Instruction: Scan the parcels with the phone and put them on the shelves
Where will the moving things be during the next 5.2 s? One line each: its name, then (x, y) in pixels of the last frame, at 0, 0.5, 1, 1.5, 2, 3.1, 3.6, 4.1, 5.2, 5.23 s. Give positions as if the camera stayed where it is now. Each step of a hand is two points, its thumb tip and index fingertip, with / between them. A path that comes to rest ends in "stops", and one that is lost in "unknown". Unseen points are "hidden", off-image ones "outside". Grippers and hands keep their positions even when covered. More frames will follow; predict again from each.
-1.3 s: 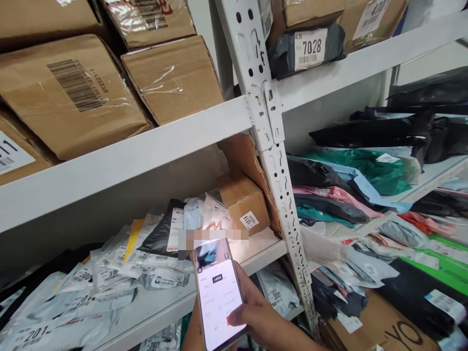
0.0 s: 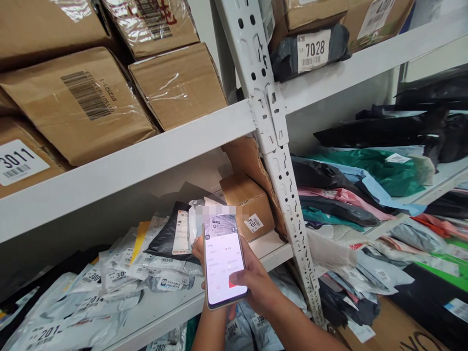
smartphone: (224, 259) (224, 262) (239, 274) (284, 289) outside outside outside stops
right hand: (231, 283)/(224, 237) (233, 290)/(223, 238) (255, 320)/(239, 248) (309, 328)/(280, 264) outside/(281, 332) outside/(262, 342) outside/(264, 335) unknown

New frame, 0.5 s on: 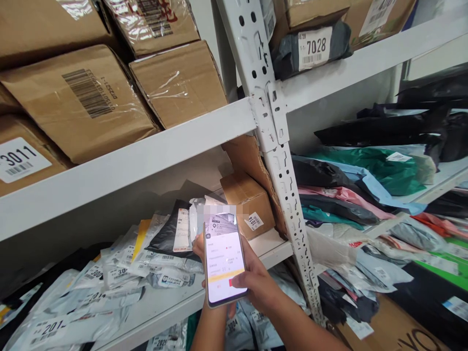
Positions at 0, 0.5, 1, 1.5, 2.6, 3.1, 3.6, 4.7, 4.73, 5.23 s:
smartphone: (224, 258) (239, 271) (284, 286) outside outside (262, 350) outside outside (264, 350) (263, 342)
right hand: (233, 286)/(224, 235) (255, 315)/(239, 246) (308, 323)/(280, 261) outside/(280, 327) outside/(262, 337) outside/(263, 331) unknown

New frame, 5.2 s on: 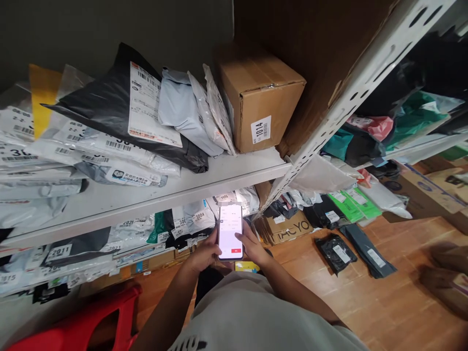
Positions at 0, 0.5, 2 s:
smartphone: (230, 231) (238, 250) hidden
left hand: (222, 255)/(225, 220) (225, 264)/(233, 235) (234, 252)/(232, 252)
right hand: (237, 236)/(234, 219) (243, 256)/(243, 235) unknown

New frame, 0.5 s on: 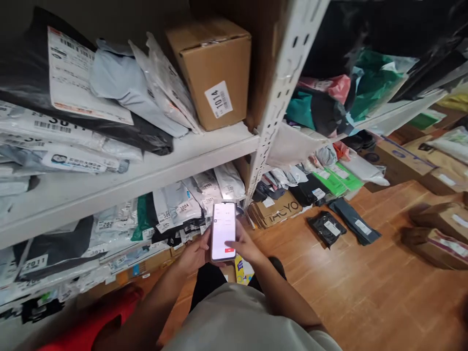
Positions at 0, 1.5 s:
left hand: (211, 246)/(219, 219) (229, 238)/(227, 239)

